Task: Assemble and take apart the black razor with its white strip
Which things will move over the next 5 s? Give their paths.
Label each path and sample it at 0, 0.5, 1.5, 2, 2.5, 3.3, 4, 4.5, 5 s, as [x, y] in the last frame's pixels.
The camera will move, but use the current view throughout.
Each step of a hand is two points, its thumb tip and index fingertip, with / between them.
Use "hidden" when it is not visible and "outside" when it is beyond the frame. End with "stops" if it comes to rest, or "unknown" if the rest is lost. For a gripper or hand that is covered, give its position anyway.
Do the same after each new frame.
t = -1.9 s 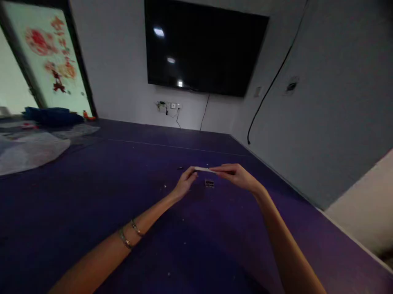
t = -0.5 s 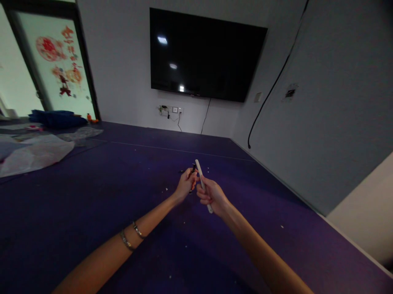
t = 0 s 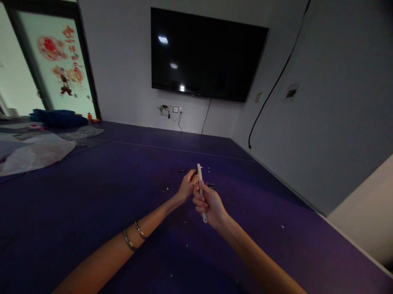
black razor handle: hidden hidden hidden hidden [196, 173] [190, 181] [195, 185] stops
white strip: [202, 193] [201, 194] [199, 196] [198, 198] [202, 194] [207, 171] [205, 177] stops
left hand: [201, 175]/[201, 177] [199, 173]/[200, 175] [199, 175]/[200, 176] [200, 176]/[200, 175] [200, 174]/[200, 176] [194, 178]/[195, 176] [198, 186]/[199, 185] stops
right hand: [200, 179]/[199, 188] [199, 181]/[199, 190] [198, 181]/[197, 190] [197, 183]/[195, 191] [200, 182]/[198, 190] [207, 172]/[206, 175] [204, 176]/[207, 183] stops

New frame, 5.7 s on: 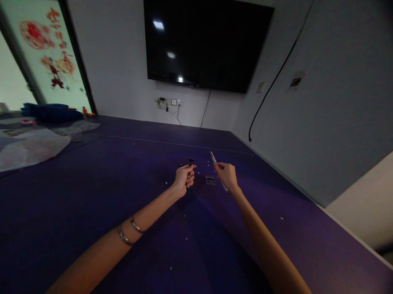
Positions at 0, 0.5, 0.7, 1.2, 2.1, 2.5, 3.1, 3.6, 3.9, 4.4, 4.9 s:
black razor handle: [189, 170] [192, 170] [193, 170] [194, 171] [196, 172] [195, 173] [193, 174] [199, 177] stops
white strip: [219, 171] [205, 191] [204, 194] stops
razor cartridge with green strip: hidden hidden hidden hidden [209, 178] [208, 174] [206, 169] [203, 164] stops
left hand: [195, 166]/[196, 167] [197, 168]/[198, 168] [198, 169]/[198, 169] [199, 169]/[200, 170] [201, 170]/[203, 169] [201, 170]/[201, 169] [195, 168]/[198, 167] [205, 178]/[203, 173] [204, 177]/[203, 172] stops
right hand: [215, 163]/[212, 167] [204, 180]/[205, 183] [204, 183]/[206, 183] [213, 175]/[214, 178] [212, 179]/[210, 179] [214, 175]/[208, 173] [212, 169]/[207, 165] [207, 165]/[204, 156] [207, 164]/[205, 151] [207, 164]/[205, 152] [207, 164]/[207, 155]

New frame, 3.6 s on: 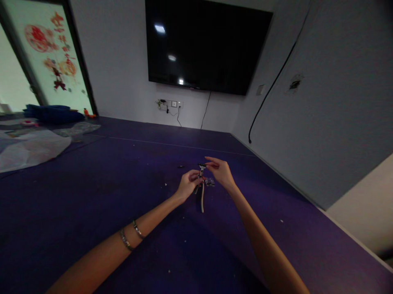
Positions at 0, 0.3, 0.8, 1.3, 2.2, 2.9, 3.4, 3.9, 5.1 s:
black razor handle: [199, 179] [200, 178] [200, 179] [200, 179] [192, 170] [192, 187] [196, 191] stops
dark razor cartridge: [181, 167] [181, 167] [181, 167] [181, 167] [181, 167] [181, 167] [181, 167] [181, 166] [205, 168]
razor cartridge with green strip: [203, 166] [202, 165] [201, 165] [202, 164] [196, 153] [196, 169] [196, 179] [196, 179] hidden
left hand: [205, 180]/[203, 175] [204, 179]/[203, 174] [204, 179]/[202, 174] [204, 177]/[201, 172] [192, 162]/[197, 165] [172, 160]/[177, 164] [175, 163]/[177, 165] [181, 168]/[181, 166] [201, 171]/[203, 170]
right hand: [207, 167]/[204, 158] [207, 166]/[205, 152] [207, 166]/[205, 154] [207, 165]/[207, 157] [194, 171]/[195, 178] [195, 188]/[201, 186] [211, 179]/[213, 183] [224, 180]/[224, 183] [208, 171]/[209, 169]

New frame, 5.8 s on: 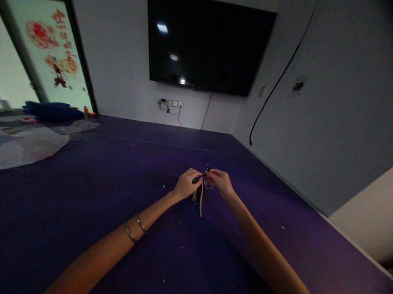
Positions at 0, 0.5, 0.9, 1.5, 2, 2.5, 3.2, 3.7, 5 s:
black razor handle: [195, 196] [195, 196] [195, 196] [195, 196] [195, 196] [195, 196] [198, 193] [196, 192] [259, 202]
dark razor cartridge: [206, 173] [215, 176] [214, 181] [212, 185] [211, 184] [211, 182] [210, 184] hidden hidden
razor cartridge with green strip: hidden hidden hidden hidden hidden hidden hidden [196, 180] [250, 188]
left hand: [202, 178]/[203, 177] [205, 185]/[206, 181] [209, 189]/[208, 181] [208, 191]/[209, 183] [208, 191]/[209, 185] [208, 190]/[210, 183] [199, 194]/[194, 191] [197, 196]/[192, 195] [206, 198]/[200, 197]
right hand: [206, 173]/[207, 173] [216, 178]/[216, 177] [218, 182]/[217, 181] [214, 185]/[212, 184] [213, 185]/[210, 185] [215, 183]/[213, 183] [216, 176]/[213, 175] [208, 182]/[206, 180] [256, 199]/[257, 202]

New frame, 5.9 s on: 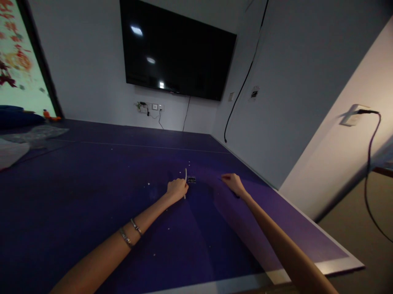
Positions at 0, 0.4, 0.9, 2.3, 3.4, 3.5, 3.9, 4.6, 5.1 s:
white strip: [185, 183] [200, 181] [224, 179] [235, 185] stops
clear razor cartridge tray: [192, 180] hidden hidden [192, 180] [243, 182] [246, 184] stops
left hand: [186, 184]/[184, 187] [199, 186]/[197, 185] [201, 179]/[195, 185] [193, 183]/[193, 176] [189, 183]/[189, 176] [187, 182]/[187, 175] [181, 182]/[182, 178] [162, 180]/[163, 176] [142, 181]/[143, 177]
right hand: [223, 180]/[221, 178] [197, 176]/[197, 176] [218, 173]/[218, 172] [235, 179]/[236, 180] [248, 186]/[240, 175] [251, 188]/[243, 177] [250, 189]/[240, 179] [236, 180]/[229, 171] [203, 191]/[200, 182]

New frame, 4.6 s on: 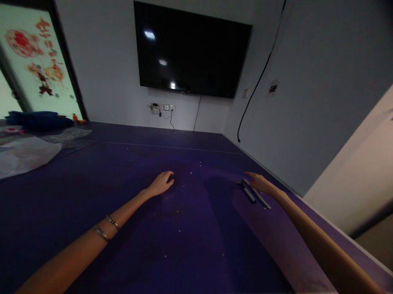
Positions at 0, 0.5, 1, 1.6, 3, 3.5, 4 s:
left hand: [174, 180]/[175, 176] [155, 180]/[156, 176] stops
right hand: [252, 183]/[244, 173] [216, 193]/[212, 184] [215, 194]/[213, 189] [216, 194]/[213, 189] [227, 186]/[223, 183] [250, 193]/[251, 198] [252, 197]/[252, 200]

